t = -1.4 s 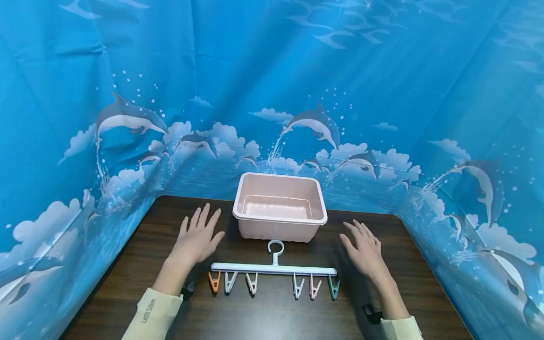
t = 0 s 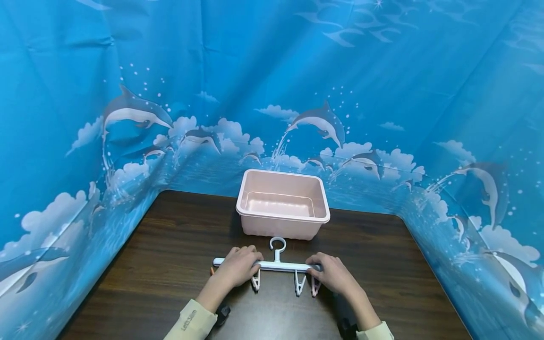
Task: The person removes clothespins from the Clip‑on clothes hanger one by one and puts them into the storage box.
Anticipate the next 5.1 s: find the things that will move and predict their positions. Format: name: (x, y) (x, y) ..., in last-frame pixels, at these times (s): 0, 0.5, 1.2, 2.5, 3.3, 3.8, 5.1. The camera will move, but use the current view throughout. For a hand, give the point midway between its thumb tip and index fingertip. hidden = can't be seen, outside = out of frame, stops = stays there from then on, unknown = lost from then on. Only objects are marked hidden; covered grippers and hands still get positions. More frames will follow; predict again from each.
light blue clip hanger: (277, 266) (277, 267) (276, 268) (268, 252) (270, 240) (269, 233) (267, 221)
teal green clothespin: hidden hidden (337, 296) (328, 250) (337, 246) (340, 244) (348, 226)
pink clothespin: (315, 285) (315, 286) (316, 289) (309, 256) (312, 245) (310, 238) (313, 227)
pale blue clothespin: (299, 283) (299, 285) (299, 286) (290, 257) (292, 246) (291, 239) (291, 228)
orange clothespin: (212, 271) (212, 271) hidden (197, 266) (200, 253) (199, 247) (193, 237)
cream white clothespin: (256, 281) (256, 282) (252, 286) (247, 273) (249, 261) (248, 254) (243, 245)
left hand: (255, 265) (253, 267) (250, 269) (251, 255) (254, 244) (253, 237) (251, 224)
right hand: (300, 269) (300, 271) (300, 273) (309, 239) (320, 242) (332, 237) (335, 228)

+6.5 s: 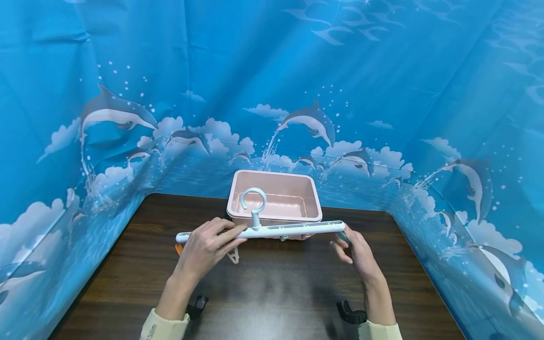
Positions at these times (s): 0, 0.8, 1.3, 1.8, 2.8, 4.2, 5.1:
teal green clothespin: (343, 236) (347, 242) (347, 243) (348, 238) (324, 208) hidden hidden
right hand: (339, 239) (343, 242) (343, 244) (342, 239) (320, 214) (292, 204) (308, 227)

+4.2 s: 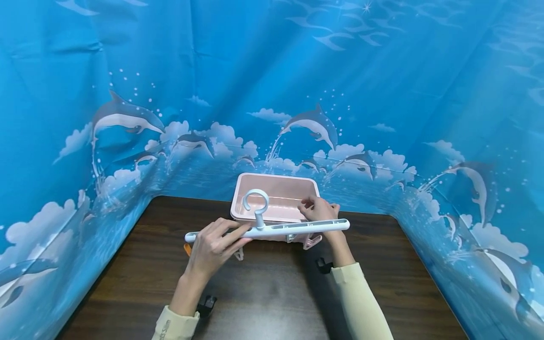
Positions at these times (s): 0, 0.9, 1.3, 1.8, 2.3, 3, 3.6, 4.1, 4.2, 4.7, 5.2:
light blue clip hanger: (261, 230) (257, 226) (256, 225) (251, 223) (250, 221) (252, 223) (256, 226) stops
pink clothespin: (311, 242) (308, 234) (307, 236) (308, 231) (310, 229) (311, 231) (319, 231) (322, 232) (323, 232) (322, 231) (319, 230)
pale blue clothespin: (291, 238) (286, 231) (285, 230) (282, 228) (281, 226) (282, 227) (287, 231) (290, 231) (290, 230) (290, 230) (288, 235)
left hand: (245, 232) (240, 228) (239, 227) (235, 225) (233, 225) (235, 225) (239, 227) stops
right hand: (295, 206) (310, 228) (301, 233) (302, 233) (303, 228) (306, 223) (312, 228) stops

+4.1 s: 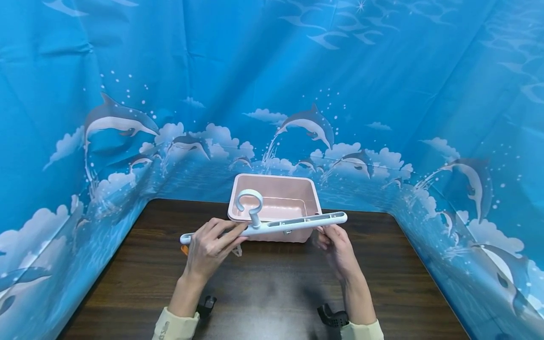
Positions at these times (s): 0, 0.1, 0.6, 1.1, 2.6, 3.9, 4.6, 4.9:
light blue clip hanger: (257, 229) (257, 228) (256, 229) (255, 228) (251, 225) (251, 225) (242, 222) (242, 223)
pink clothespin: (320, 232) (321, 232) (320, 232) (317, 230) (304, 191) hidden hidden hidden
pale blue clothespin: (288, 231) (288, 231) (288, 231) (286, 236) (280, 235) (279, 237) (271, 231) (272, 232)
orange clothespin: (184, 249) (185, 250) (183, 251) (183, 251) (180, 251) (178, 251) (171, 252) (171, 251)
cream white clothespin: (237, 250) (237, 251) (237, 250) (236, 250) (233, 248) (231, 251) (224, 248) (224, 248)
left hand: (241, 230) (241, 230) (240, 229) (239, 229) (235, 226) (235, 228) (225, 225) (226, 225)
right hand: (314, 229) (314, 229) (314, 228) (312, 227) (299, 193) (291, 196) (292, 215) (285, 220)

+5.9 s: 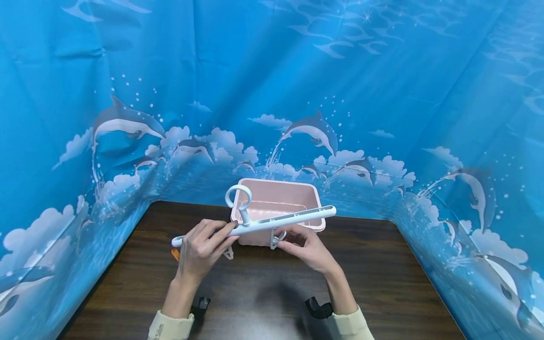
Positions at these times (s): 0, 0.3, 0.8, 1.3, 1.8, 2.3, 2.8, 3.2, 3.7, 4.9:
pale blue clothespin: (277, 239) (279, 239) (280, 233) (282, 229) (287, 231) (289, 233) (293, 225) (297, 202) (290, 197) hidden
right hand: (271, 239) (267, 243) (271, 237) (273, 232) (280, 230) (284, 234) (285, 223) (294, 205) (285, 201) (337, 206)

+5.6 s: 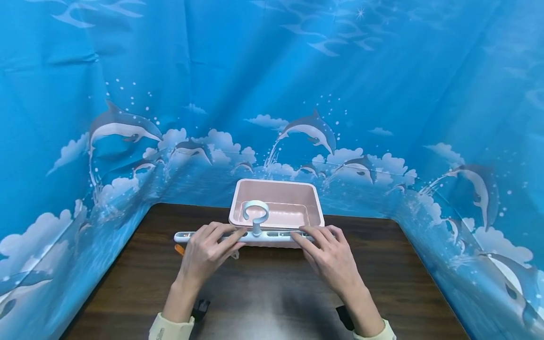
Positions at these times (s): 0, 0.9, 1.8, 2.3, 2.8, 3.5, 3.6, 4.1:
light blue clip hanger: (257, 236) (286, 211) (298, 210) (302, 203) (301, 206) (298, 207) stops
orange clothespin: (179, 249) (219, 189) (232, 183) (231, 177) (226, 177) (218, 181) stops
light blue clothespin: hidden (245, 203) (253, 196) (254, 191) (253, 194) (249, 197) stops
cream white clothespin: (235, 254) (261, 213) (271, 209) (273, 202) (272, 206) (268, 208) stops
left hand: (239, 235) (238, 203) (231, 176) (236, 174) (232, 178) (225, 176) stops
right hand: (290, 242) (314, 233) (325, 234) (329, 225) (326, 228) stops

